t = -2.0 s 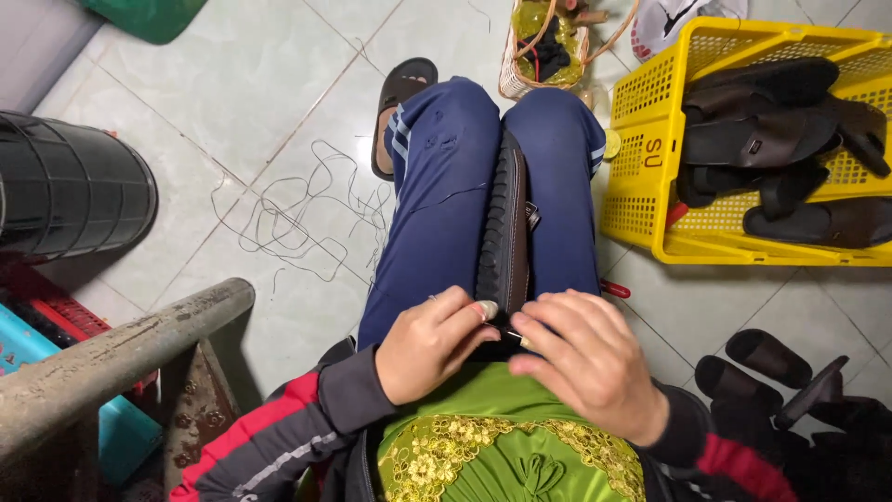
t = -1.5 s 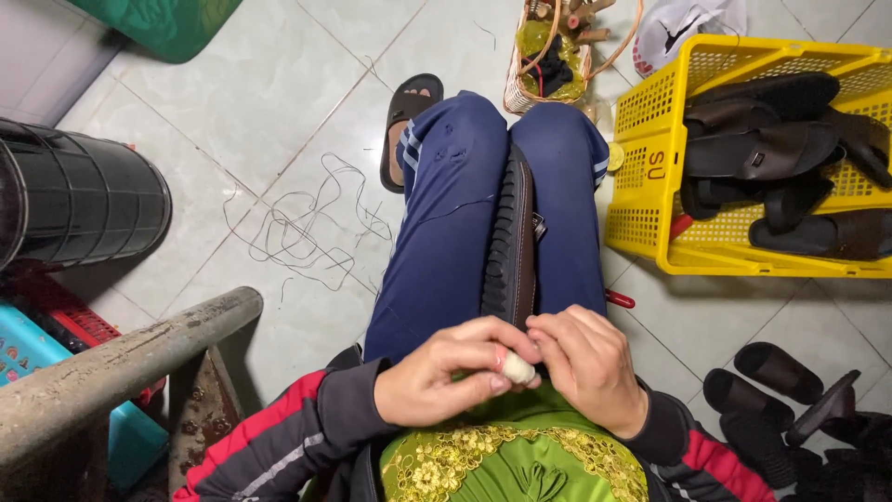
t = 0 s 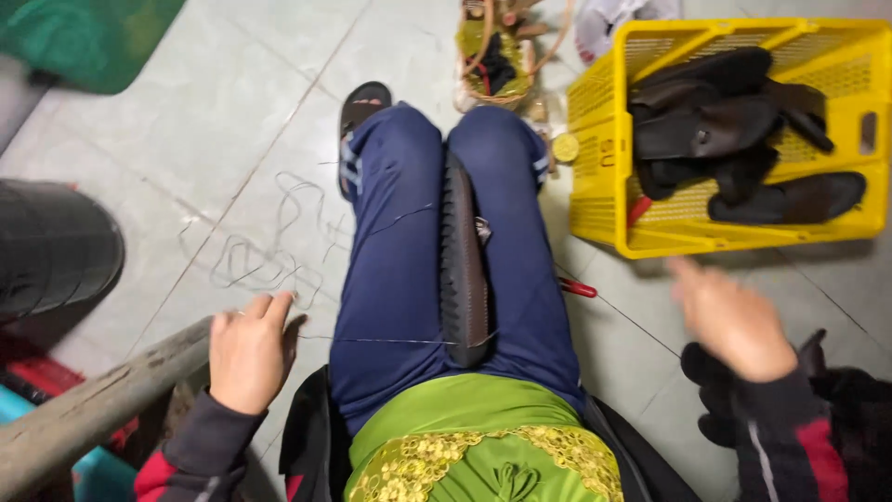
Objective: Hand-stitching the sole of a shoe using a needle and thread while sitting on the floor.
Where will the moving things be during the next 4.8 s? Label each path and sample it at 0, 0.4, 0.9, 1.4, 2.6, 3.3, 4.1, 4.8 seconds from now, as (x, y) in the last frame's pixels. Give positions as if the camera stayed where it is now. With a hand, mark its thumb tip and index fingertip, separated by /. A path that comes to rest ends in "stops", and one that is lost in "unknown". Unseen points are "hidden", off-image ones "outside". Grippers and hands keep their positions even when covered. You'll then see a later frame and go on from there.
brown sandal with black ribbed sole: (464, 262) (457, 259) (459, 259) (451, 260) (441, 260) (431, 252) (452, 249) (452, 247)
wooden-handled stitching awl: hidden (511, 344) (522, 349) (507, 348) (537, 339) (527, 361) (737, 234) (594, 278)
long thin stitching thread: (390, 340) (369, 342) (369, 342) (369, 342) (375, 352) (372, 348) (500, 341) (535, 348)
left hand: (303, 325)/(298, 303) (468, 374)/(446, 287) (471, 373)/(452, 289) (472, 376)/(455, 296) (473, 363)/(456, 319) (460, 372)/(451, 365) (492, 289)/(470, 219) (489, 299)/(485, 247)
right hand: (679, 295)/(675, 256) (513, 358)/(477, 330) (523, 361)/(478, 331) (494, 353)/(485, 332) (565, 357)/(517, 323) (506, 370)/(499, 360) (754, 203)/(740, 199) (600, 282)/(592, 259)

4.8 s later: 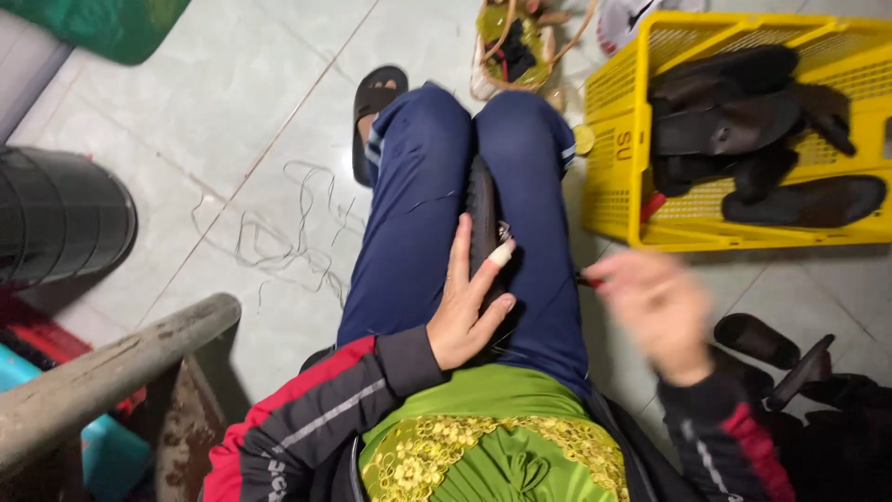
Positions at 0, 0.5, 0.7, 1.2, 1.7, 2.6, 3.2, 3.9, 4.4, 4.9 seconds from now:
brown sandal with black ribbed sole: (484, 244) (471, 254) (471, 254) (471, 254) (475, 251) (468, 256) (468, 258) (476, 257) (470, 253) (465, 260)
wooden-handled stitching awl: (620, 283) (542, 379) (546, 385) (538, 371) (541, 344) (518, 342) (514, 346) (530, 363) (518, 342) (579, 344)
long thin stitching thread: (551, 349) (483, 364) (486, 361) (482, 339) hidden hidden (372, 347) (464, 352) (394, 330) (526, 348)
left hand: (509, 297)/(510, 243) (462, 360)/(453, 365) (442, 322)/(462, 338) (451, 241)/(472, 272) (477, 361)/(471, 277) (488, 370)/(474, 282) (464, 350)/(461, 330) (451, 369)/(463, 324) (476, 364)/(480, 357) (465, 368)/(468, 362)
right hand: (626, 287)/(619, 264) (527, 389)/(512, 372) (529, 398)/(512, 384) (514, 376)/(503, 367) (534, 358)/(501, 325) (500, 354)/(499, 328) (502, 358)/(501, 333) (534, 378)/(506, 353) (523, 349)/(521, 339) (587, 338)/(584, 330)

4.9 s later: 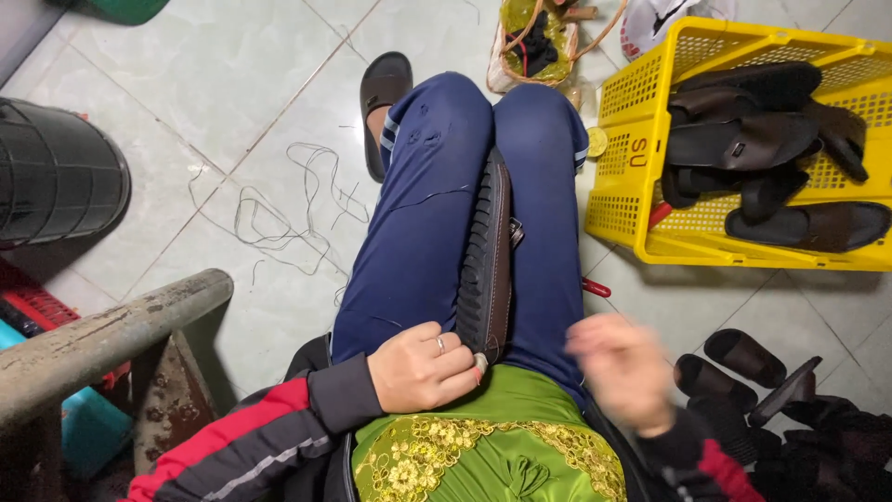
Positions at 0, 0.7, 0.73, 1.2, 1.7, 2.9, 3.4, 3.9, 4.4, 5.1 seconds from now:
wooden-handled stitching awl: (592, 349) (549, 368) (549, 367) (553, 339) (541, 340) (532, 338) (557, 358) (533, 342) (641, 321) (551, 372)
long thin stitching thread: (537, 349) (489, 346) (491, 346) (450, 292) (384, 280) (478, 318) (470, 323) (501, 338) (478, 333) (498, 342)
left hand: (477, 366)/(481, 361) (469, 295)/(496, 312) (477, 292)/(504, 310) (410, 220)/(408, 224) (487, 358)/(478, 263) (481, 342)/(482, 308) (437, 345)/(463, 307) (496, 368)/(506, 359) (472, 351)/(459, 299) (481, 262)/(495, 290)
right hand: (601, 342)/(600, 334) (529, 378)/(517, 369) (529, 377)/(517, 370) (536, 362)/(520, 325) (534, 356)/(507, 319) (522, 348)/(520, 324) (561, 371)/(528, 345) (540, 351)/(534, 337) (650, 323)/(640, 290) (532, 381)/(519, 375)

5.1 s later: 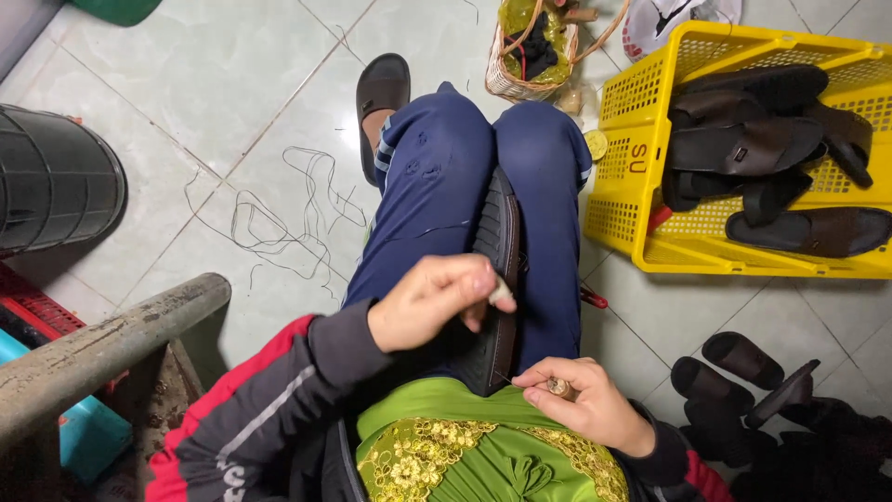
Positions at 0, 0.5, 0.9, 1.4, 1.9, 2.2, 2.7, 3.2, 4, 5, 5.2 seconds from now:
brown sandal with black ribbed sole: (499, 265) (499, 265) (486, 277) (486, 268) (473, 267) (470, 260) (485, 272) (482, 284) (481, 266) (489, 280) (486, 275)
wooden-handled stitching awl: (552, 386) (560, 365) (546, 352) (545, 351) (516, 350) (518, 352) (547, 356) (537, 388) (659, 338) (537, 354) (547, 373)
long thin stitching thread: (499, 356) (455, 316) (420, 304) (379, 289) (379, 289) (375, 309) (366, 345) (480, 356) (521, 373) (472, 353) (464, 350)
left hand: (483, 279)/(497, 307) (403, 225)/(412, 254) (480, 366)/(483, 278) (490, 377)/(483, 274) (490, 372)/(475, 293) (468, 377)/(486, 369) (466, 345)/(473, 323) (450, 374)/(464, 335) (483, 377)/(484, 372) (454, 376)/(457, 337) (453, 371)/(456, 329)
right hand: (533, 395)/(520, 389) (545, 372)/(529, 342) (534, 364)/(511, 332) (538, 364)/(509, 331) (508, 356)/(510, 336) (512, 356)/(516, 336) (552, 366)/(516, 332) (540, 394)/(519, 371) (629, 334)/(623, 329) (532, 372)/(522, 328) (526, 378)/(518, 350)

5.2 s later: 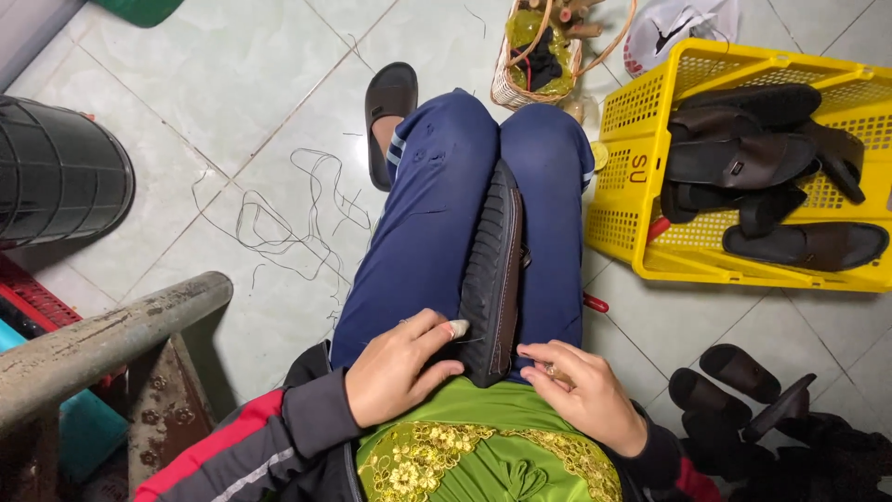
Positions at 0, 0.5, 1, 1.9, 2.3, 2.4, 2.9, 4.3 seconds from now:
wooden-handled stitching awl: (551, 371) (575, 404) (574, 391) (585, 389) (579, 375) (593, 370) (529, 280) (529, 280)
long thin stitching thread: (471, 340) (411, 366) stops
left hand: (458, 367)/(461, 326) (512, 412)/(531, 380) (517, 442)/(551, 383) (514, 438)/(542, 396) (512, 417)/(526, 379) (503, 425)/(524, 377) (507, 442)/(542, 363) (511, 412)/(549, 374)
right hand: (529, 377)/(522, 349) (530, 391)/(528, 374) (528, 384)/(529, 360) (532, 377)/(533, 356) (533, 372)/(528, 348) (547, 362)/(544, 337) (544, 342)/(560, 288) (543, 402)/(509, 362)

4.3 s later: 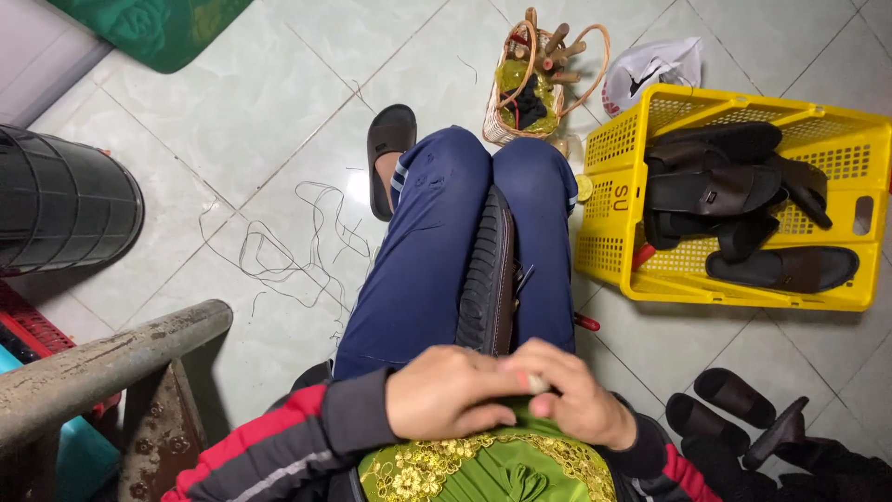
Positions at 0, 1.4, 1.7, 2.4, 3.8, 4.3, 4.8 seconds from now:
brown sandal with black ribbed sole: (488, 282) (488, 282) (488, 282) (508, 278) (488, 272) (485, 281) (478, 285)
wooden-handled stitching awl: (519, 293) (614, 343) (600, 351) (548, 365) (544, 351) (536, 354) (526, 357)
left hand: (504, 419)/(538, 380) (619, 427)/(621, 417) outside (501, 385)/(507, 347) (493, 379)/(486, 288) (490, 392)/(479, 290) (482, 392)/(479, 296)
right hand: (534, 406)/(501, 373) (615, 342)/(627, 312) (595, 354)/(598, 321) (538, 387)/(527, 357) (527, 379)/(508, 344) (537, 377)/(504, 345) (532, 380)/(500, 348)

